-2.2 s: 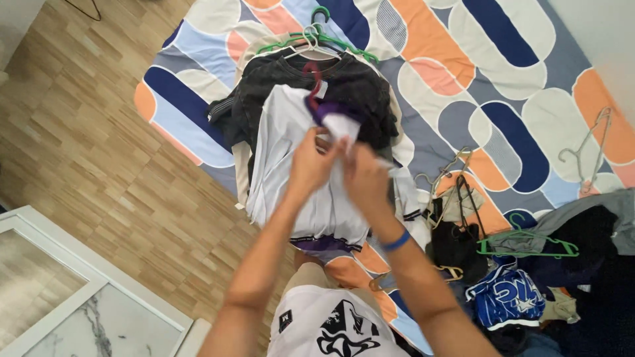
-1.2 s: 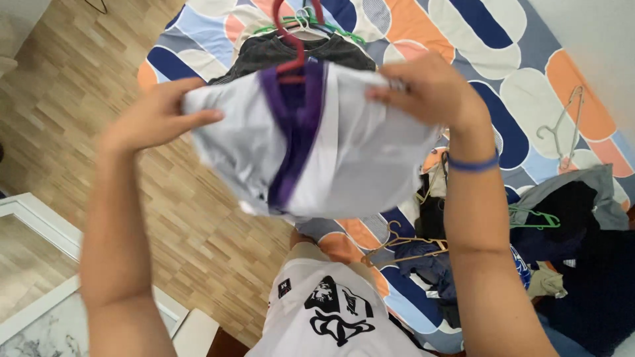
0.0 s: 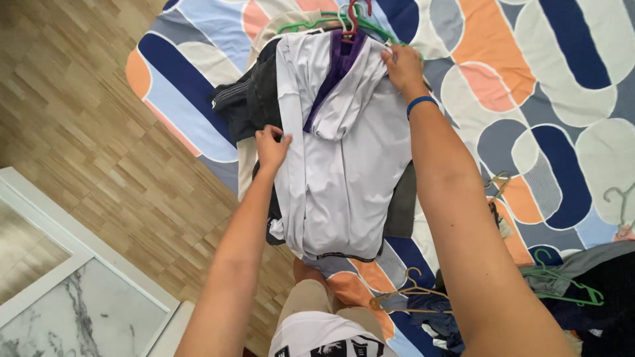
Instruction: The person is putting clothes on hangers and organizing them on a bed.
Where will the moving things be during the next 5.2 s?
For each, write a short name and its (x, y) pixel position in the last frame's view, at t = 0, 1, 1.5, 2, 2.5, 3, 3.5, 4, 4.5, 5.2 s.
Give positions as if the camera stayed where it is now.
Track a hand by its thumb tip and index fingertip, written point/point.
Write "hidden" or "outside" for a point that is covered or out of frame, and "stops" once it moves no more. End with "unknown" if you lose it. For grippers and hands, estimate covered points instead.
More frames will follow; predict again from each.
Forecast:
white and purple hoodie on red hanger: (339, 149) (355, 148) (395, 165) stops
blue pinstriped basketball shorts: (524, 353) (524, 353) (524, 353) (524, 353) (534, 315) (497, 270) (497, 277) (497, 289) (538, 303) outside
crumpled charcoal garment: outside outside outside outside outside outside outside (497, 338) (482, 320) (453, 301)
navy blue garment: (589, 333) (589, 333) (589, 333) (589, 333) (589, 333) (589, 333) (589, 333) (589, 333) (589, 333) (550, 292)
left hand: (292, 136)/(279, 132) (293, 168)/(285, 161) (420, 268)/(390, 279) (500, 342)/(476, 336) (487, 322)/(478, 314) (490, 315)/(479, 310) (462, 274)/(458, 269) (445, 290)/(443, 288) (494, 298)/(486, 284) (456, 292)/(455, 288)
right hand: (382, 52)/(390, 45) (397, 201)/(402, 197) (443, 280)/(418, 290) (485, 351)/(469, 345) (486, 319)/(495, 321) (479, 269)/(484, 281) (460, 286)/(458, 280) (492, 323)/(519, 341) (483, 335)/(502, 326) (558, 290)/(550, 296)

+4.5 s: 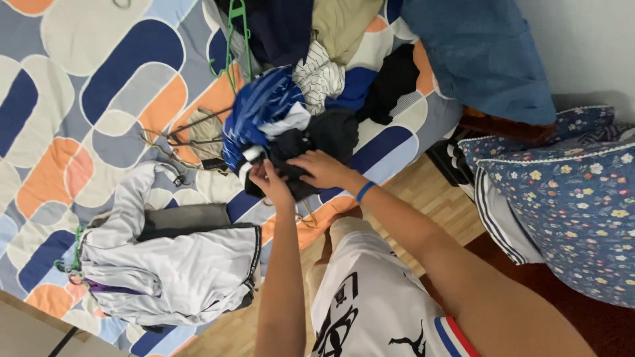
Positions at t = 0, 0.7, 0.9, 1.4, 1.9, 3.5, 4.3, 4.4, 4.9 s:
blue pinstriped basketball shorts: (263, 117) (270, 116) (270, 116) (270, 116) (270, 116) (251, 163) (182, 272) (161, 256) (60, 169)
navy blue garment: (280, 32) (304, 30) (303, 3) (225, 52) (230, 58) (257, 77) stops
left hand: (267, 163)/(262, 163) (292, 175)/(290, 173) (295, 177)/(297, 175) (276, 182)/(279, 179) (289, 192)/(293, 188) (274, 200)/(248, 186) (175, 307)/(164, 293) (136, 296)/(128, 285) (5, 206)/outside
right hand: (303, 179)/(289, 162) (301, 19)/(328, 6) (264, 13)/outside (245, 127)/(231, 116) (284, 111)/(279, 104) (269, 194)/(268, 185) (177, 261)/(182, 248) (133, 239)/(146, 226) (179, 133)/(178, 119)

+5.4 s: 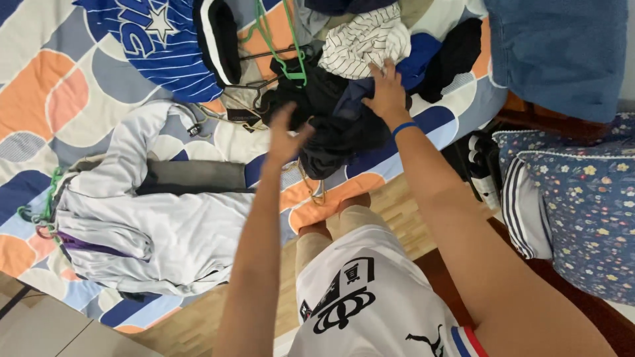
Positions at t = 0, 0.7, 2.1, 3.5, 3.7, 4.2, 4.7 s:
black shirt: (310, 94) (298, 80) outside (135, 266) outside (197, 272) (133, 234)
crumpled charcoal garment: (337, 144) (352, 151) (370, 341) stops
white pinstriped garment: (365, 42) (338, 64) stops
left hand: (307, 125)/(290, 101) (338, 178)/(330, 171) (109, 152)/(120, 117) (9, 290)/(11, 281) (335, 321)/(301, 297) (126, 53)/(97, 69) outside
right hand: (366, 104)/(370, 65) (334, 96)/(340, 72) (369, 112)/(360, 63) unknown

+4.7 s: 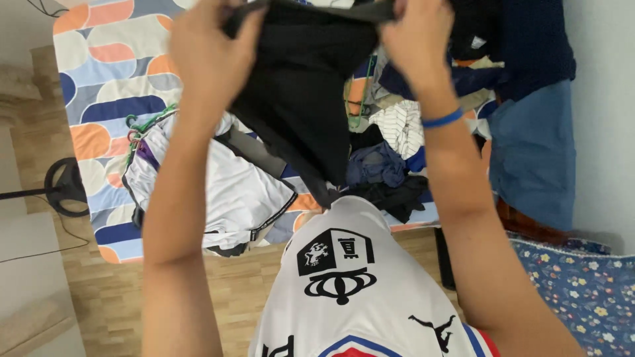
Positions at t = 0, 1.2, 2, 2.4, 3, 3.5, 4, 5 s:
black shirt: (303, 84) (284, 132) (286, 136) (289, 136) (283, 140) (293, 181) (289, 213) (262, 213)
green plastic hanger: (367, 89) (367, 89) (344, 111) (347, 107) (340, 113) (379, 166) (379, 194) (338, 212)
left hand: (258, 12)/(239, 8) (267, 148)/(265, 140) (271, 141)/(270, 139) (271, 141)/(270, 141) (288, 146)/(282, 140) (283, 160)/(279, 153) (283, 175)/(281, 170) (245, 180)/(235, 180)
right hand: (385, 22)/(386, 12) (346, 131)/(357, 123) (327, 143)/(346, 137) (325, 145)/(334, 144) (368, 146)/(370, 139) (443, 160)/(440, 152) (440, 167)/(437, 159) (395, 175)/(393, 166)

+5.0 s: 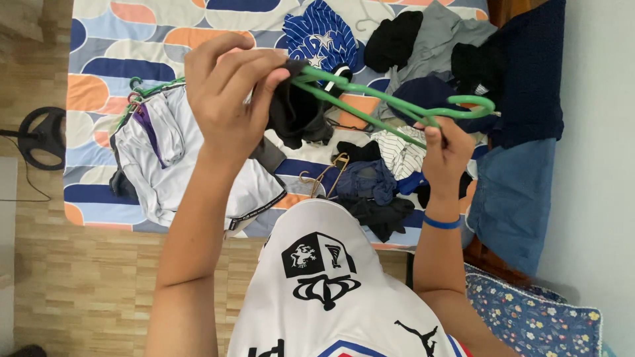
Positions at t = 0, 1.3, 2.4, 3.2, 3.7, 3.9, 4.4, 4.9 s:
black shirt: (298, 109) (315, 92) (313, 122) (317, 125) (304, 132) (303, 136) (350, 128) (338, 136)
green plastic hanger: (392, 107) (418, 77) (412, 105) (372, 106) (371, 98) (340, 98) (342, 88) (325, 113)
left hand: (289, 66)/(281, 57) (282, 103)/(256, 90) (310, 112)/(299, 88) (323, 112)/(304, 102) (311, 103)/(294, 88) (288, 105)/(274, 87) (295, 113)/(280, 107) (298, 112)/(290, 111)
right hand: (426, 126)/(420, 123) (440, 89)/(423, 95) (439, 105)/(437, 113) (385, 110)/(392, 104) (332, 154)/(336, 132) (363, 151)/(369, 137) (433, 98)/(445, 98) (394, 109)/(400, 107)

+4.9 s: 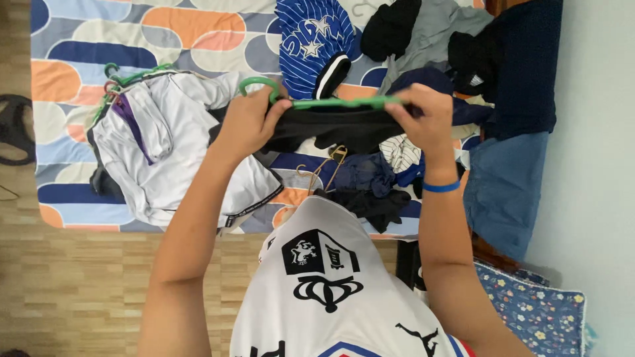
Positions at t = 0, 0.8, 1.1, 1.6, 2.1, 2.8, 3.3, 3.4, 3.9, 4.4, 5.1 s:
black shirt: (332, 127) (338, 137) (338, 137) (343, 134) (337, 120) (339, 119) (337, 112) (336, 107) (322, 105) (327, 114) (260, 82)
green plastic hanger: (317, 102) (316, 117) (317, 116) (309, 114) (316, 109) (336, 89) (356, 75) (363, 75) (347, 60) (338, 74) (282, 88)
left hand: (289, 102)/(280, 100) (295, 112)/(277, 109) (294, 115)/(280, 109) (312, 116)/(297, 105) (323, 119)/(302, 108) (282, 115)/(242, 103) (254, 101)/(239, 95) (250, 100)/(238, 90) (229, 102)/(216, 88) (244, 107)/(235, 99) (321, 129)/(301, 123)
right hand: (391, 99)/(397, 97) (416, 115)/(423, 127) (408, 128)/(425, 133) (371, 125)/(367, 112) (390, 107)/(418, 65) (403, 103)/(408, 94) (417, 92)/(426, 81) (415, 93)/(428, 78) (412, 80)/(422, 71) (404, 92)/(417, 83) (317, 160)/(319, 142)

